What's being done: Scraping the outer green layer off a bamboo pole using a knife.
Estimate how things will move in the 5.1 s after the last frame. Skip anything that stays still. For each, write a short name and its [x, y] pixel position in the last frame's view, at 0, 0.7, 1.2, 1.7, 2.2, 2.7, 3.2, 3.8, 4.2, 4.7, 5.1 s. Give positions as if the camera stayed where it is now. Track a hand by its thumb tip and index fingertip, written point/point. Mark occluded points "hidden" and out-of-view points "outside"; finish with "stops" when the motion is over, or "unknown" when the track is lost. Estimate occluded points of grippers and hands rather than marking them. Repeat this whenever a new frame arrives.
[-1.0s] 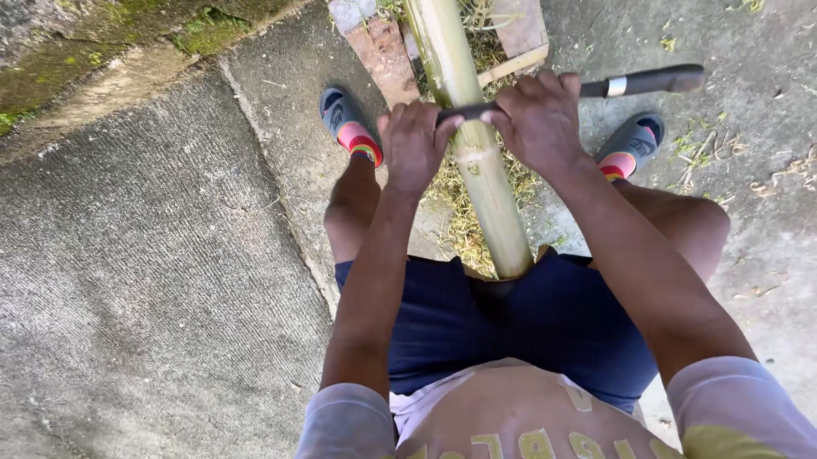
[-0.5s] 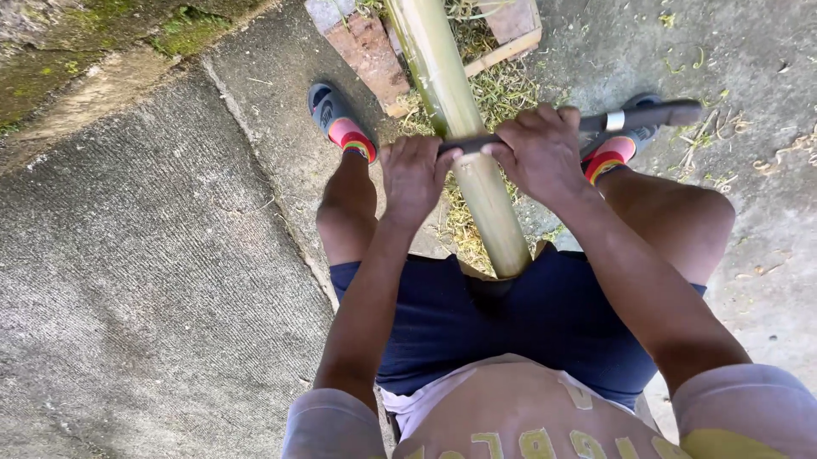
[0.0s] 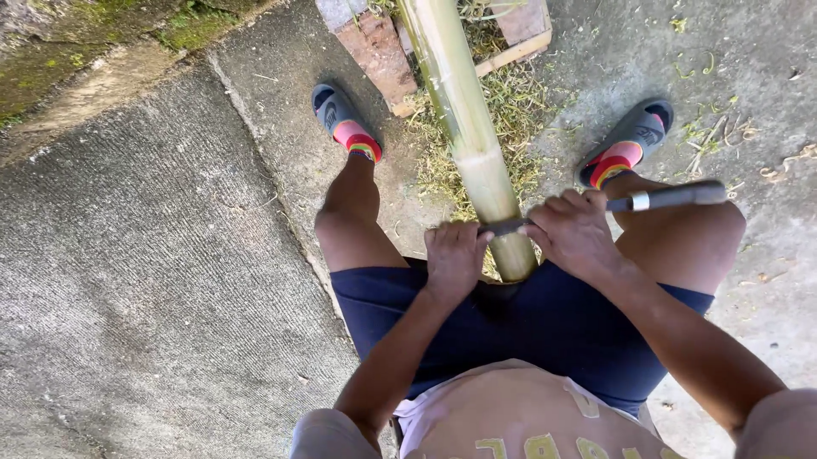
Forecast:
long knife with dark handle: [574, 214] [492, 69] [494, 57] [497, 78] [498, 76] [499, 88] [498, 81] [495, 93] [493, 82] [493, 105] [492, 115]
left hand: [491, 235]/[476, 228] [446, 64]/[430, 51] [449, 51]/[429, 46] [456, 63]/[434, 52] [458, 76]/[440, 68] [464, 78]/[447, 68] [459, 72]/[442, 62] [464, 78]/[448, 68] [468, 71]/[447, 67] [463, 83]/[441, 74] [463, 100]/[445, 86]
right hand: [522, 234]/[542, 229] [470, 72]/[489, 74] [471, 63]/[489, 73] [477, 74]/[493, 83] [478, 82]/[494, 87] [481, 90]/[501, 98] [483, 95]/[494, 94] [486, 95]/[496, 98] [488, 90]/[494, 91] [486, 107]/[495, 109] [489, 119]/[496, 116]

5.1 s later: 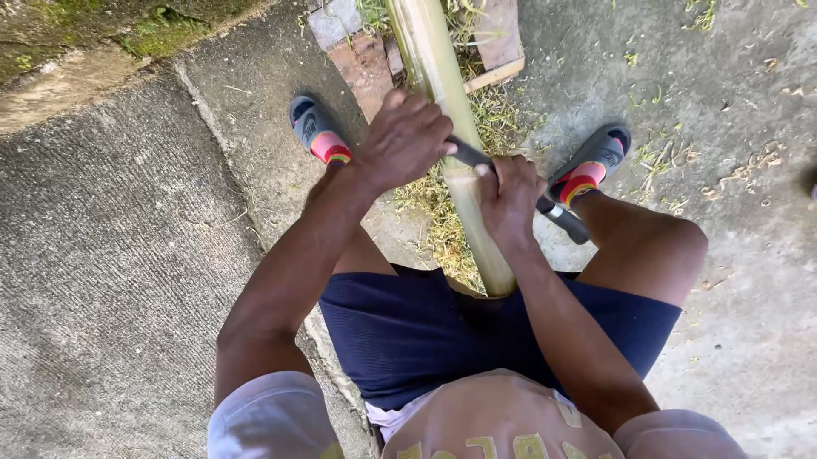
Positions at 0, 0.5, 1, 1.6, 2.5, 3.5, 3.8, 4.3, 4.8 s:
long knife with dark handle: [485, 163] [488, 147] [490, 166] [489, 171] [490, 143] [491, 155] [487, 143] [533, 150] [524, 62]
left hand: [457, 150]/[438, 135] [458, 137]/[438, 123] [460, 155]/[447, 135] [455, 152]/[440, 141] [455, 139]/[437, 133] [454, 148]/[435, 140] [450, 140]/[428, 139] [460, 158]/[445, 156] [435, 88]/[421, 85]
right hand: [481, 166]/[488, 162] [486, 157]/[494, 153] [488, 171]/[494, 166] [489, 177]/[495, 169] [488, 149]/[497, 140] [488, 159]/[497, 150] [486, 147]/[492, 136] [503, 156]/[509, 148] [491, 77]/[495, 75]

